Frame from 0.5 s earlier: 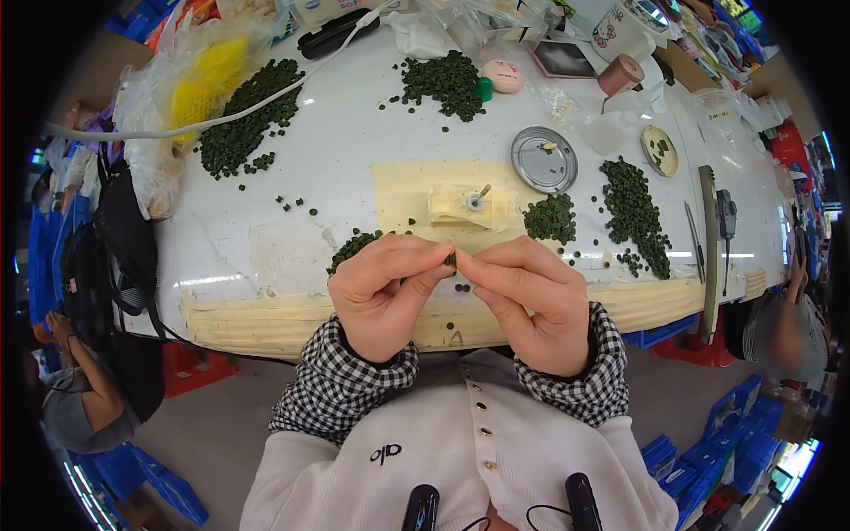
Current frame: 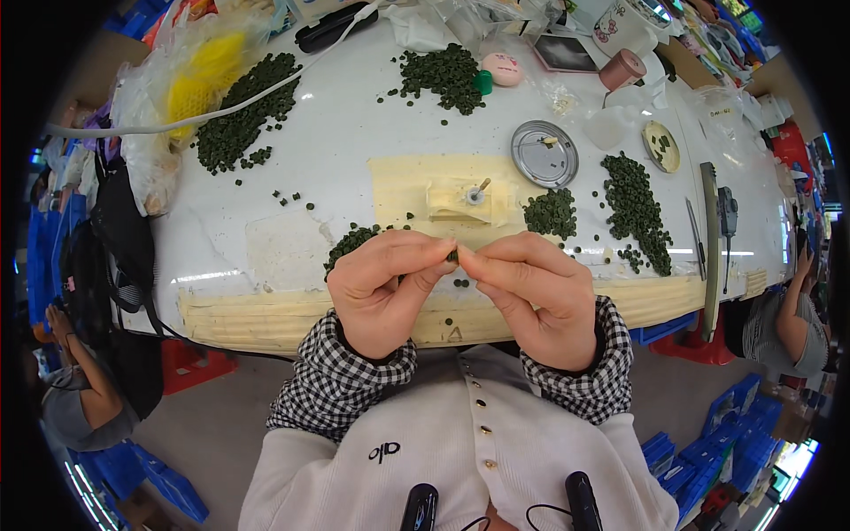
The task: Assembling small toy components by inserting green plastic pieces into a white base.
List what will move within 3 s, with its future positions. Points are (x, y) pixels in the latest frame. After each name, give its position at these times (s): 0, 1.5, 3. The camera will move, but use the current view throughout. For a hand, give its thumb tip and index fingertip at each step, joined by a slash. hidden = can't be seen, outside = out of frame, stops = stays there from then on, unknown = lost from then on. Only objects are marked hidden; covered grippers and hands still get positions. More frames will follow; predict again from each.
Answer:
small dark green plastic piece: (452, 256) (455, 236) (453, 243)
left hand: (444, 265)/(448, 243) (444, 257)/(449, 222) (444, 262)/(444, 235)
right hand: (483, 285)/(462, 248) (473, 266)/(463, 231) (475, 266)/(462, 237)

